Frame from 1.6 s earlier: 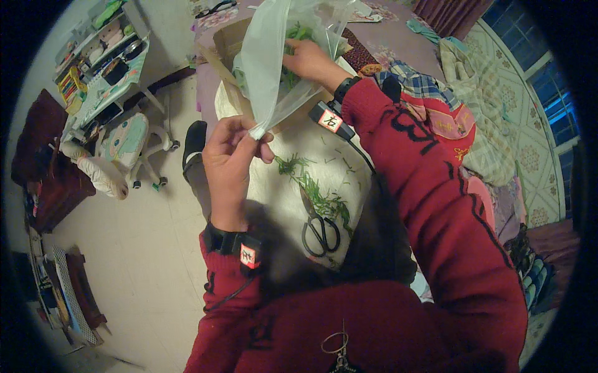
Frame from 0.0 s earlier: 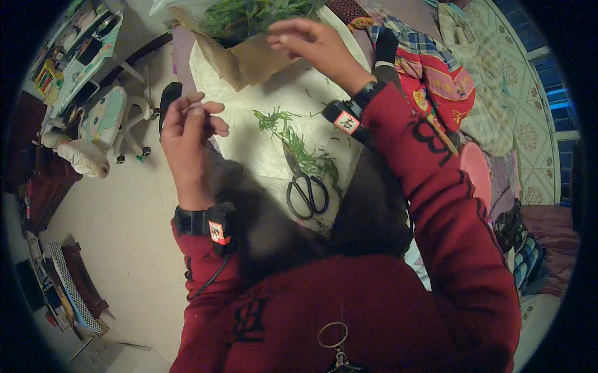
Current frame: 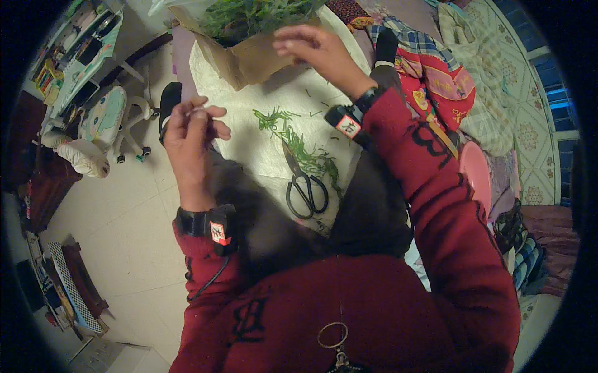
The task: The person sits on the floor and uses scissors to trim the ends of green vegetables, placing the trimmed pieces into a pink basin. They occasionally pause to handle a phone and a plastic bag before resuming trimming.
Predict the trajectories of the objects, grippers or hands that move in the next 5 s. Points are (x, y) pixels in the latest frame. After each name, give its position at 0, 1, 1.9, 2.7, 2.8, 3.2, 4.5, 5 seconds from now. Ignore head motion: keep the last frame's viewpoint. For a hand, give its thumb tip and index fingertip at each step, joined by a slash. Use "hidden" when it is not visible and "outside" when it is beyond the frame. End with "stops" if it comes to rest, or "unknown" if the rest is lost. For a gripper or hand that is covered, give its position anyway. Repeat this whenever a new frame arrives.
pile of green pepper stems: (297, 145) (294, 153) (320, 162) (316, 161) stops
curly green pepper: (332, 172) (332, 172) (332, 172) (332, 172) (332, 172) (335, 187) (323, 175) (323, 171)
left hand: (200, 110)/(205, 98) (261, 147)/(267, 141) (292, 184)/(293, 175) (298, 197)/(296, 187) (299, 197)/(297, 187) (297, 196)/(297, 185) (322, 191)/(321, 193) (317, 188)/(313, 182)
right hand: (288, 48)/(278, 37) (280, 139)/(269, 131) (332, 164)/(330, 147) (328, 182)/(327, 165) (328, 181)/(328, 165) (329, 173)/(323, 164) (325, 163)/(315, 151) (327, 166)/(318, 152)

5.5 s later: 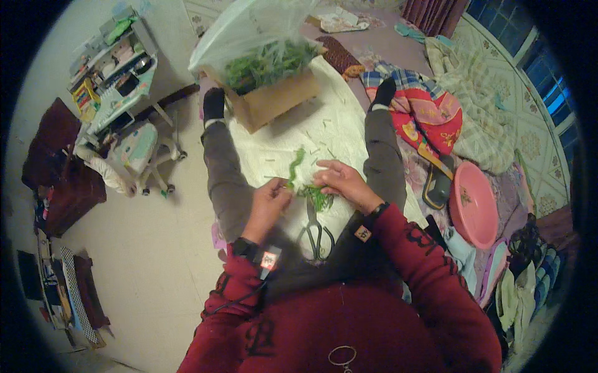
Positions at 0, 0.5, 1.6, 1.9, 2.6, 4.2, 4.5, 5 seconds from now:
curly green pepper: (295, 166) (230, 97) hidden hidden hidden hidden hidden hidden
left hand: (290, 189)/(290, 187) (214, 135)/(219, 133) (286, 150)/(286, 141) (304, 205)/(303, 196) (297, 216)/(296, 209) (297, 217)/(297, 214) (295, 216)/(296, 213) (294, 213)/(295, 210)
right hand: (324, 175)/(319, 165) (346, 183)/(338, 177) (366, 186)/(357, 178) (426, 175)/(417, 164) (405, 206)/(408, 197) (407, 178)/(407, 176) (407, 194)/(407, 194) (388, 161)/(383, 153)

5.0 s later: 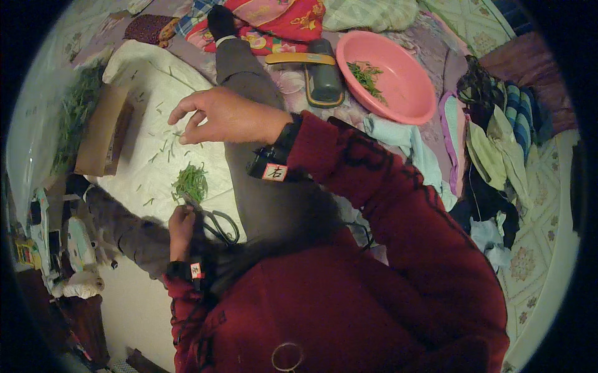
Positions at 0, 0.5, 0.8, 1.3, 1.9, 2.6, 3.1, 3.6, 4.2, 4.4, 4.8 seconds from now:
black smartphone: (344, 126) (344, 126) (344, 126) (339, 134) (340, 144) (341, 145) (341, 145) (341, 145) (342, 140) (345, 139) (348, 142)
right hand: (192, 129)/(188, 120) (295, 118)/(293, 106) (288, 138)/(285, 136) (339, 151)/(342, 122) (345, 163)/(350, 130) (341, 162)/(351, 128) (340, 160)/(350, 131) (341, 163)/(350, 131) (344, 157)/(353, 125) (343, 152)/(348, 123) (334, 118)/(335, 95)

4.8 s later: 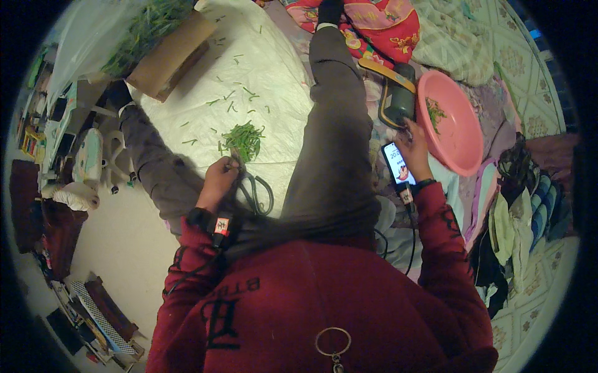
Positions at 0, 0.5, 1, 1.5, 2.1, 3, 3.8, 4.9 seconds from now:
white woven sack: (234, 96) (234, 96) (234, 96) (234, 96) (234, 96) (235, 102) (207, 103) (216, 108)
left hand: (236, 171)/(236, 166) (238, 173)/(239, 170) (237, 172)/(238, 170) (237, 173)/(238, 171) (242, 173)/(236, 166) (262, 188)/(260, 187) (244, 167)/(235, 174) (256, 173)/(256, 173)
right hand: (396, 139)/(405, 119) (400, 142)/(409, 128) (388, 175)/(403, 157) (388, 175)/(405, 159) (380, 102)/(391, 81) (302, 86)/(309, 76) (262, 71)/(261, 65) (261, 113)/(260, 96)

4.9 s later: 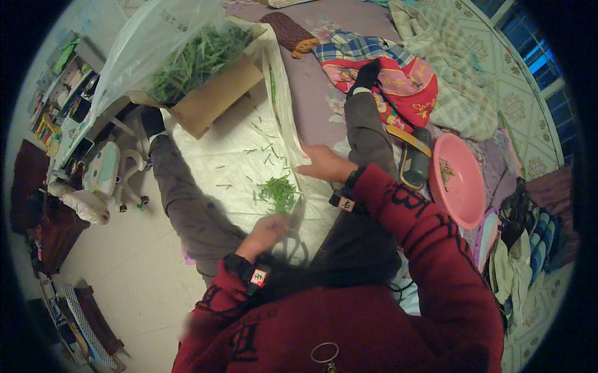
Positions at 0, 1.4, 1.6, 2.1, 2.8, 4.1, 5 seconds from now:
black-handled scissors: (293, 235) (293, 235) (293, 235) (293, 235) (293, 235) (295, 231) (279, 232)
slender green pepper: hidden hidden hidden (288, 116) (296, 214) (300, 189) (304, 183)
left hand: (286, 224)/(286, 224) (283, 162)/(287, 161) (282, 162)/(287, 159) (273, 156)/(274, 154) (288, 221)/(288, 225) (293, 248)/(289, 230) (280, 242)/(285, 230)
right hand: (299, 170)/(297, 153) (270, 119)/(269, 110) (266, 124)/(267, 114) (298, 122)/(292, 116) (305, 214)/(298, 213) (302, 192)/(298, 191) (308, 190)/(303, 181)

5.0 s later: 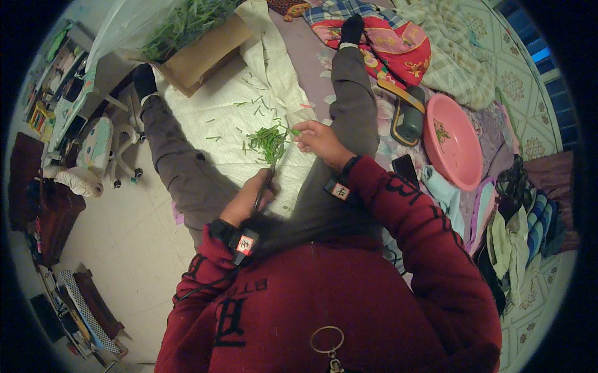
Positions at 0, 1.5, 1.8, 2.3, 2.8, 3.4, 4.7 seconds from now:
black-handled scissors: (267, 179) (272, 177) (274, 182) (277, 180) (275, 178) (247, 158) (241, 152)
slender green pepper: (293, 131) (289, 146) (292, 148) (248, 25) hidden hidden hidden
white woven sack: (241, 112) (241, 112) (241, 112) (241, 112) (241, 112) (240, 115) (273, 115)
left hand: (269, 192)/(274, 180) (273, 193)/(278, 181) (272, 182)/(276, 182) (269, 172)/(280, 180) (263, 170)/(275, 178) (252, 166)/(253, 156) (257, 156)/(257, 162)
right hand: (298, 138)/(293, 130) (295, 147)/(289, 144) (295, 147)/(290, 146) (241, 22)/(232, 17) (214, 1)/outside (280, 131)/(282, 121) (373, 211)/(380, 188)

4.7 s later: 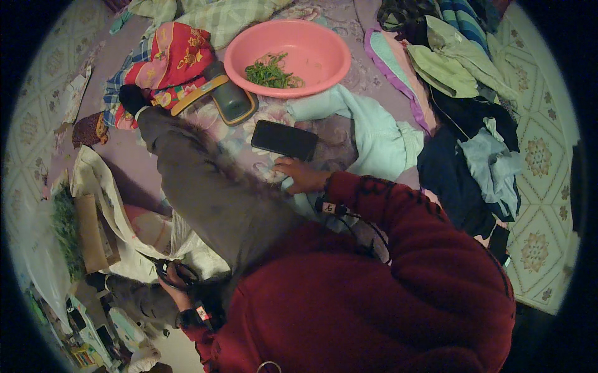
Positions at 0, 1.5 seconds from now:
right hand: (288, 191)/(273, 168) (292, 170)/(289, 164)

